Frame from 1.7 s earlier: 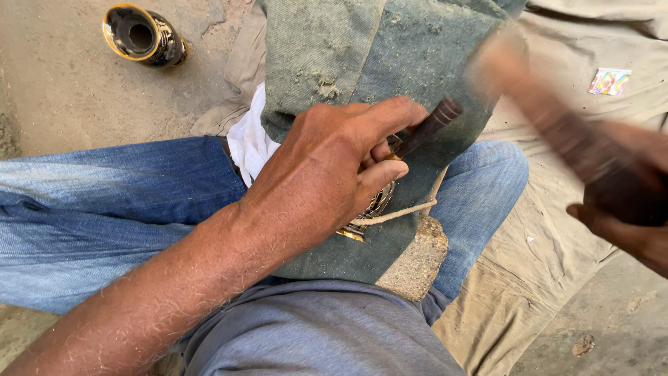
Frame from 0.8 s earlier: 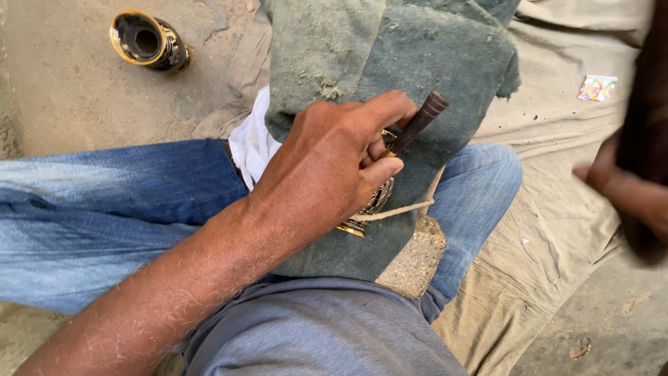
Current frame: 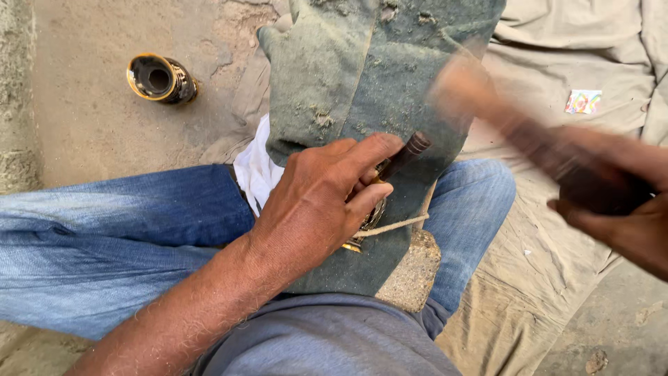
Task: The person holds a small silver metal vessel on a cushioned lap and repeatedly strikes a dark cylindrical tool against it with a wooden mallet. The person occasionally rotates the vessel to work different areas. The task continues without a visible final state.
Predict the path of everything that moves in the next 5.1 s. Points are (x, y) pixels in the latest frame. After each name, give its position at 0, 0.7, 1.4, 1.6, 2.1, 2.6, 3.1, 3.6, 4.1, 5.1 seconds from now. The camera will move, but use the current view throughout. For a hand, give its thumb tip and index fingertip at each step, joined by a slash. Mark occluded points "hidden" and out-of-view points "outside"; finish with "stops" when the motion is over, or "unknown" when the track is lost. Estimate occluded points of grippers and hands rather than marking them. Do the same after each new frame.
dark wooden mallet stick: (545, 148) (644, 129) (624, 175) (598, 195) (614, 138) (559, 142) (514, 166) (609, 181) (607, 213) (658, 31)
dark cylindrical chisel: (402, 158) (400, 157) (417, 140) (418, 140) (430, 144) (429, 148) (428, 147) (426, 150) (399, 134) (322, 152)
left hand: (389, 193)/(398, 143) (386, 196)/(399, 146) (400, 177)/(407, 143) (399, 176)/(407, 144) (407, 178)/(428, 135) (400, 177)/(423, 145) (405, 176)/(429, 140) (407, 182)/(429, 141) (381, 178)/(397, 137) (327, 189)/(317, 137)
right hand: (535, 196)/(545, 149) (552, 210)/(565, 148) (563, 200)/(608, 162) (521, 218)/(555, 177) (533, 208)/(547, 175) (526, 221)/(533, 195) (534, 229)/(541, 203) (539, 216)/(559, 186) (534, 236)/(566, 203) (604, 158)/(627, 121)

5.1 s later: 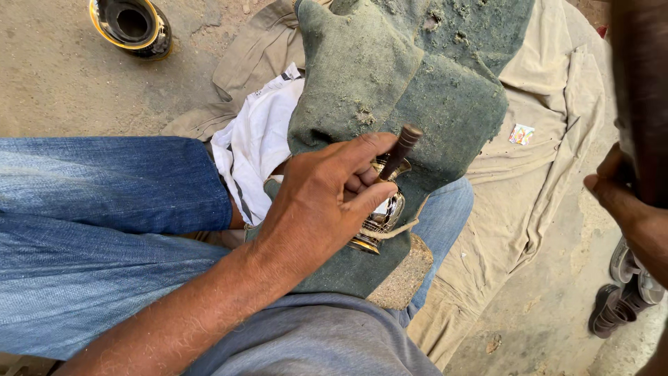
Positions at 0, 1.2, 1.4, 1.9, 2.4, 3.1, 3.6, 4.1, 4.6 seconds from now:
dark wooden mallet stick: (642, 99) (535, 136) (638, 125) (606, 91) (596, 102) (616, 122) (633, 160) (605, 160) (592, 151)
dark cylindrical chisel: (398, 154) (395, 153) (392, 153) (392, 156) (390, 155) (395, 164) (427, 139) (463, 157) (461, 156)
left hand: (394, 191)/(396, 137) (388, 191)/(390, 141) (386, 192)/(388, 139) (386, 192)/(387, 141) (385, 193)/(386, 143) (387, 201)/(393, 151) (418, 179)/(428, 140) (437, 186)/(462, 148) (438, 187)/(462, 148)
right hand: (584, 189)/(606, 163) (579, 169)/(588, 161) (586, 175)/(598, 170) (585, 170)/(604, 175) (593, 174)/(614, 176) (583, 215)/(582, 191) (551, 207)/(584, 178) (535, 225)/(560, 205) (536, 224)/(547, 188)

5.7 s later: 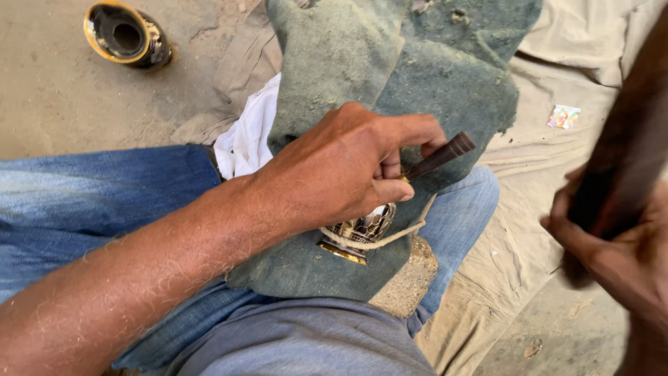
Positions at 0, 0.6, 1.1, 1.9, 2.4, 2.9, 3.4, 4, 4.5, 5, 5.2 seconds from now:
dark wooden mallet stick: (624, 146) (600, 134) (610, 212) (611, 126) (527, 142) (598, 113) (522, 138) (544, 135) (625, 141) (629, 158) (542, 142)
dark cylindrical chisel: (436, 159) (434, 155) (429, 146) (436, 149) (437, 150) (436, 150) (431, 150) (431, 149) (425, 147) stops
left hand: (412, 190)/(446, 147) (408, 191)/(440, 146) (411, 185)/(428, 138) (414, 187)/(440, 139) (414, 188)/(438, 145) (413, 188)/(439, 144) (409, 189)/(433, 146) (407, 187)/(432, 147) (405, 188)/(428, 144) (400, 182)/(427, 133) (398, 186)/(423, 138)
right hand: (542, 223)/(557, 202) (541, 212)/(559, 195) (560, 213)/(585, 203) (543, 216)/(553, 193) (531, 212)/(544, 192) (523, 200)/(541, 177) (513, 201)/(529, 178) (538, 198)/(561, 176) (545, 203)/(571, 169) (556, 185)/(589, 146) (554, 198)/(574, 174)

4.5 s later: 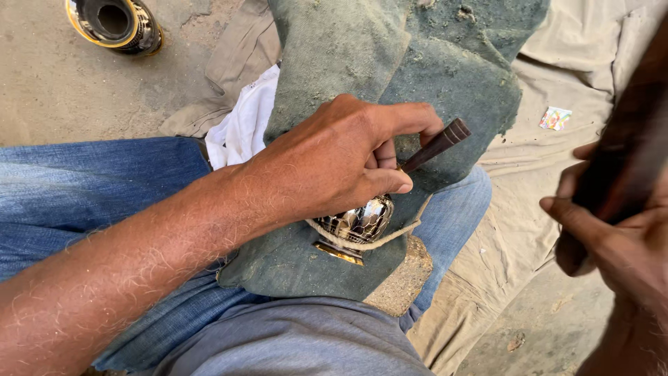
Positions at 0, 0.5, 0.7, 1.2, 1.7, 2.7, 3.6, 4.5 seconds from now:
dark wooden mallet stick: (626, 146) (630, 163) (542, 144) (646, 155) (647, 132) (638, 166) (609, 130) (644, 157)
dark cylindrical chisel: (433, 147) (431, 140) (430, 145) (435, 154) (438, 154) (442, 164) (438, 165) (430, 160)
left hand: (411, 189)/(437, 145) (406, 183)/(436, 134) (404, 187)/(431, 138) (414, 197)/(437, 147) (415, 200)/(436, 155) (414, 203)/(440, 162) (415, 205)/(432, 166) (408, 202)/(418, 171)
right hand: (544, 205)/(571, 173) (557, 188)/(590, 150) (553, 200)/(573, 177) (573, 205)/(605, 195) (571, 195)/(597, 188) (574, 222)/(588, 207) (574, 210)/(583, 215) (583, 190)/(620, 137)

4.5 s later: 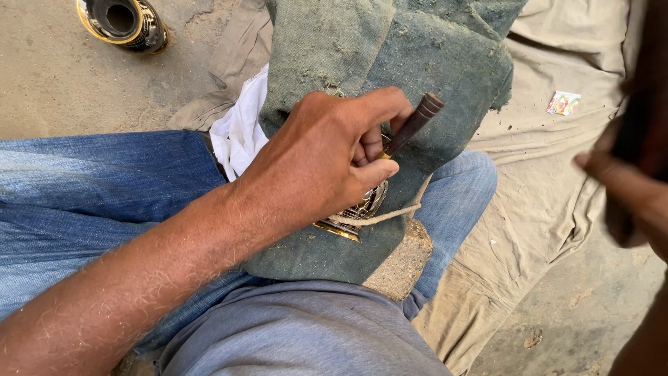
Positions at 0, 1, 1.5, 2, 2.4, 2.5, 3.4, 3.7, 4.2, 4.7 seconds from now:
dark wooden mallet stick: (642, 125) (623, 167) (631, 198) (558, 191) (472, 223) (473, 223) (647, 123) (633, 46) (554, 35) (625, 20)
dark cylindrical chisel: (411, 125) (401, 147) (391, 138) (329, 258) (308, 156) (315, 129) (369, 111) (371, 109) (350, 106) (320, 79)
left hand: (392, 169)/(399, 137) (382, 187)/(398, 134) (377, 182)/(388, 132) (320, 323)/(333, 264) (311, 213)/(311, 176) (322, 178)/(320, 141) (358, 156)/(375, 99) (357, 155)/(372, 97) (348, 153)/(348, 106) (333, 137)/(319, 84)
right hand: (580, 163)/(618, 108) (532, 225)/(580, 169) (591, 172)/(609, 186) (503, 214)/(526, 190) (445, 226)/(455, 219) (446, 226)/(455, 217) (561, 174)/(599, 162) (581, 162)/(604, 175) (553, 121)/(572, 83) (595, 134)/(609, 106)

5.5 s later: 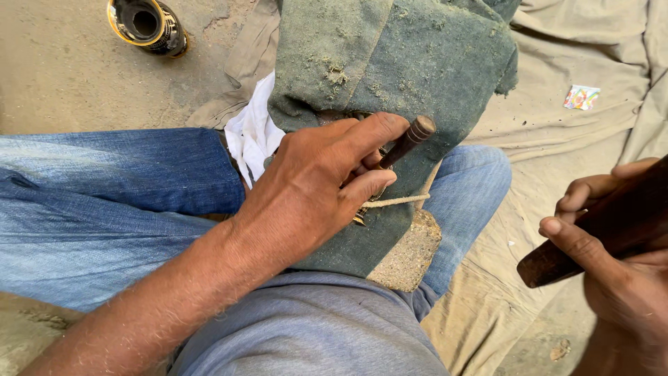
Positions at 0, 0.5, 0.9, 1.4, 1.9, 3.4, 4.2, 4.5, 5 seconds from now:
dark wooden mallet stick: (616, 225) (615, 116) (542, 111) (521, 105) (605, 126) (604, 130) (546, 137) (606, 124) (535, 168)
dark cylindrical chisel: (405, 144) (416, 146) (416, 142) (413, 142) (417, 147) (413, 147) (411, 149) (410, 150) (409, 157)
left hand: (392, 181)/(402, 123) (400, 182)/(412, 123) (398, 178)/(410, 127) (397, 179)/(411, 126) (394, 181)/(409, 132) (392, 178)/(410, 134) (388, 183)/(405, 135) (388, 182)/(406, 132) (386, 188)/(403, 139)
right hand: (552, 223)/(607, 185) (572, 188)/(584, 156) (544, 175)/(543, 152) (529, 169)/(544, 146) (545, 181)/(569, 149) (553, 195)/(573, 160) (540, 191)/(558, 160) (553, 198)/(570, 181) (544, 205)/(562, 194)

